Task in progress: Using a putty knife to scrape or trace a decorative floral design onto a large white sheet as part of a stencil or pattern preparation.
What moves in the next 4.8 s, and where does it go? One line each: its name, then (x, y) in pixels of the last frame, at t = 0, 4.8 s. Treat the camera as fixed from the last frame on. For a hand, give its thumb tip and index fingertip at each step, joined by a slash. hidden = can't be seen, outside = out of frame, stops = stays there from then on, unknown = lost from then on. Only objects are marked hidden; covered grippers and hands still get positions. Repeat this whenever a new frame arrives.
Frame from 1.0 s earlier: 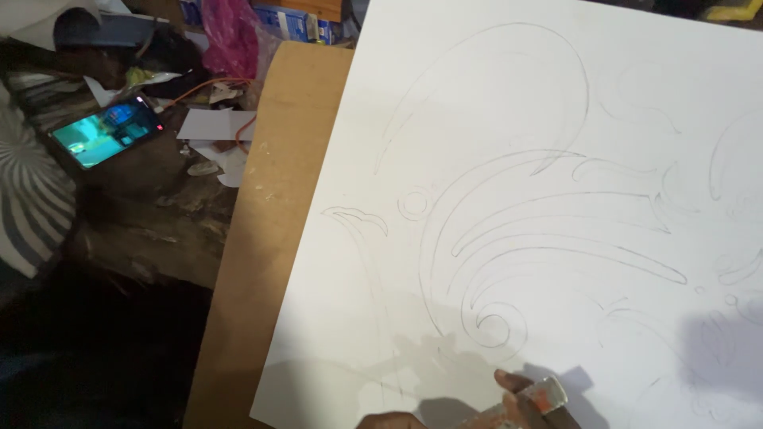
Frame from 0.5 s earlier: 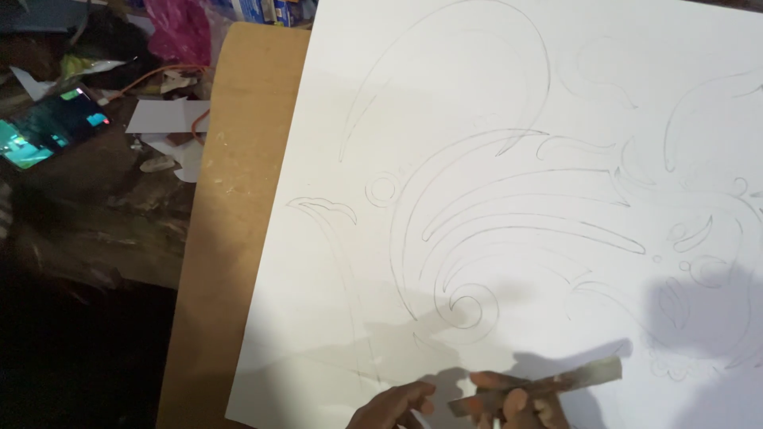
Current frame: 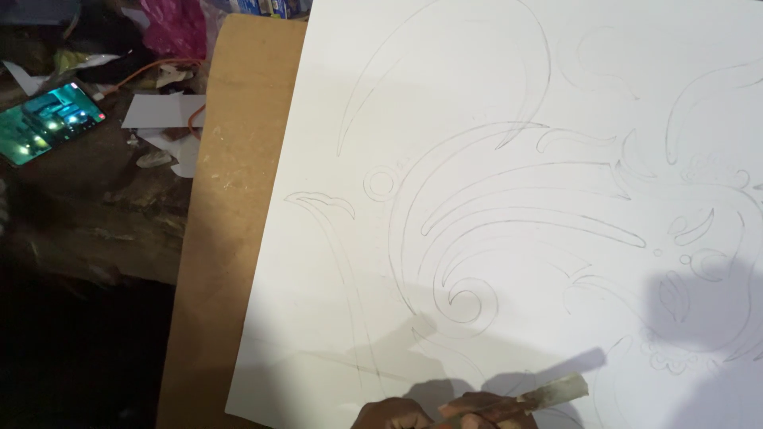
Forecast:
large white sheet with pencil floral design: (522, 209) (557, 213)
left hand: (424, 418)/outside (284, 294)/(291, 293)

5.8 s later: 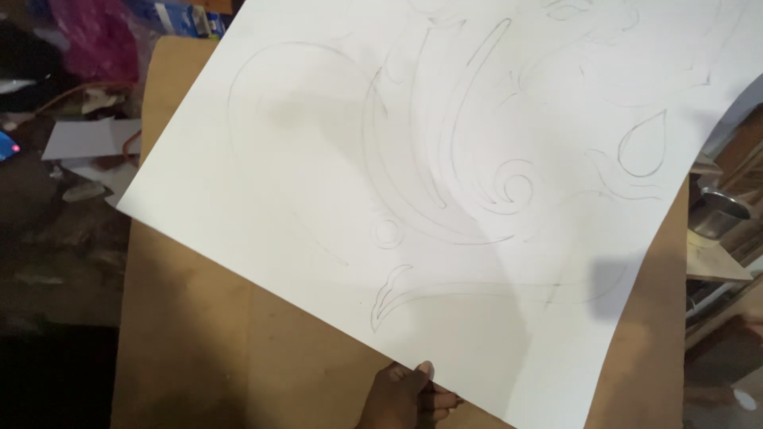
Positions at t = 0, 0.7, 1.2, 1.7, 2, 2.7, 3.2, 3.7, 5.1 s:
large white sheet with pencil floral design: (465, 149) (476, 162) (484, 151) (477, 149) stops
flat metal putty knife with red mark: hidden (699, 354) (732, 315) (564, 347) (522, 355) (501, 262) (500, 261) (491, 250) (520, 263)
left hand: (422, 361)/(439, 375) (442, 376)/(453, 399) (422, 331)/(411, 268) (437, 319)/(422, 249) (434, 329)/(422, 249) stops

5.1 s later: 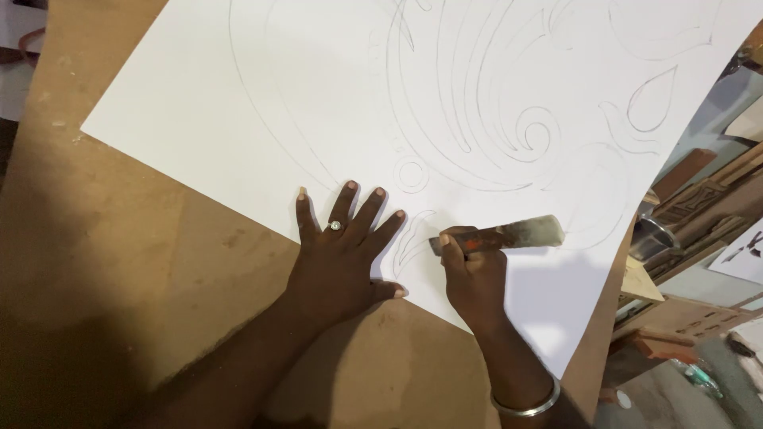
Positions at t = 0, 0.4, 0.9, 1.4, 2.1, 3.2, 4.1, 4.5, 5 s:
flat metal putty knife with red mark: (496, 237) (487, 236) (489, 229) (481, 212) (490, 219) (433, 196) (439, 202) (461, 195) (461, 198)
left hand: (401, 301)/(400, 215) (402, 302)/(399, 214) (406, 301)/(401, 215) (407, 298)/(403, 212) (404, 298)/(390, 206) stops
right hand: (445, 237)/(441, 243) (437, 239)/(433, 246) (442, 235)/(437, 244) (440, 235)/(442, 247) (440, 233)/(443, 248) (407, 228)/(418, 235) (413, 233)/(418, 239) (416, 222)/(422, 231) (417, 222)/(422, 229)

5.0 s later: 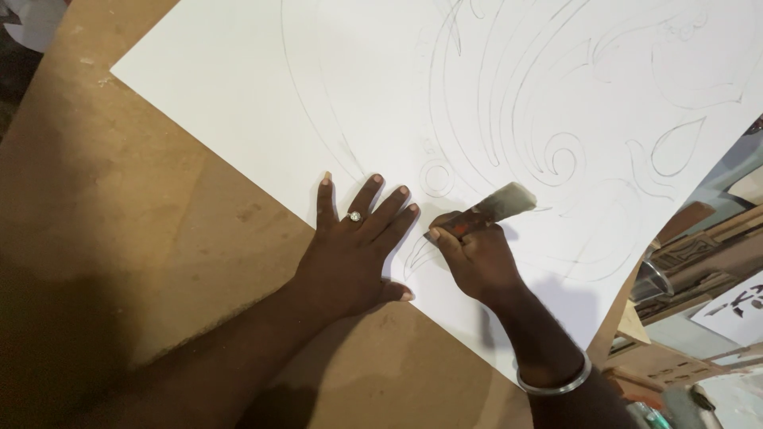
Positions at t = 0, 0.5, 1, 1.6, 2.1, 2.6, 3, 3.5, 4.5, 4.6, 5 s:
large white sheet with pencil floral design: (489, 125) (489, 125) (493, 129) (475, 115) (452, 118) (443, 124) stops
flat metal putty knife with red mark: (482, 214) (465, 204) (539, 266) (553, 304) (534, 267) (530, 263) (531, 260) (530, 257) stops
left hand: (404, 301)/(414, 206) (406, 300)/(413, 206) (407, 303)/(422, 219) (413, 310)/(433, 244) (408, 303)/(423, 225) stops
right hand: (433, 229)/(435, 237) (433, 230)/(443, 244) (476, 253)/(469, 258) (496, 269)/(496, 265) (486, 241)/(478, 240) (482, 240)/(472, 242) (484, 237)/(472, 241) (483, 237)/(472, 237) (480, 237)/(462, 243) stops

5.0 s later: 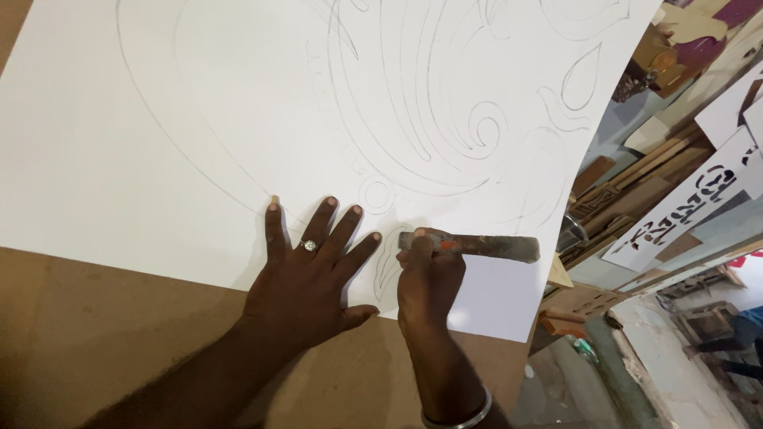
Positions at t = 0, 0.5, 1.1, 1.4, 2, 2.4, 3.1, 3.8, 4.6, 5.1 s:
large white sheet with pencil floral design: (376, 129) (376, 129) (376, 129) (376, 129) (376, 129) (372, 125) (345, 117) (343, 129) stops
flat metal putty knife with red mark: (470, 244) (467, 245) (465, 247) (464, 247) (459, 254) (475, 261) (471, 259) (473, 247) stops
left hand: (371, 316)/(376, 231) (372, 317)/(375, 233) (372, 315)/(376, 232) (374, 315)/(378, 231) (373, 314)/(378, 230) (371, 314)/(378, 230) (377, 304)/(374, 235) (385, 301)/(376, 232) stops
right hand: (422, 235)/(406, 245) (419, 241)/(402, 263) (416, 243)/(404, 258) (416, 245)/(405, 263) (410, 252)/(405, 259) (415, 253)/(412, 252) (430, 239)/(420, 237) (432, 225)/(422, 227) (431, 226)/(417, 228) (431, 228)/(417, 230)

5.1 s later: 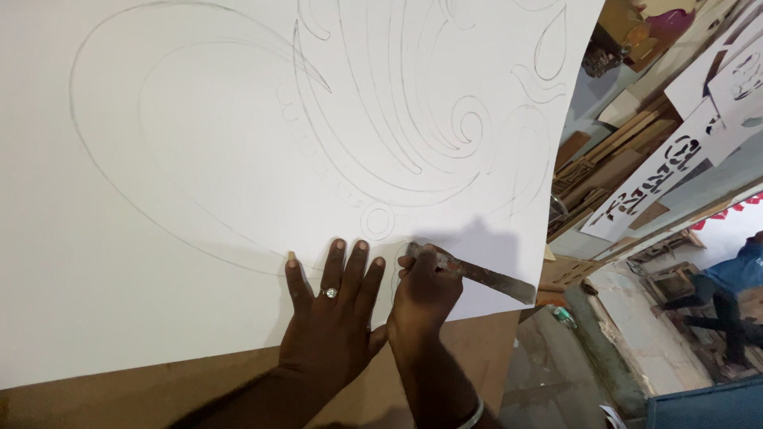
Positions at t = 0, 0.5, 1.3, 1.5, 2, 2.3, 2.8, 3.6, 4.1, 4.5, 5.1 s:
flat metal putty knife with red mark: (472, 272) (472, 271) (469, 269) (469, 268) (468, 266) (466, 265) (465, 267) (458, 266) (462, 299) (464, 290) (465, 284)
right hand: (430, 249)/(415, 250) (427, 250)/(411, 250) (423, 252)/(404, 259) (422, 252)/(404, 256) (420, 251)/(407, 256) (418, 254)/(404, 262) (416, 258)/(405, 263) (410, 267)/(406, 267) (415, 280)/(411, 274) (416, 274)/(406, 272) (416, 271)/(407, 271)

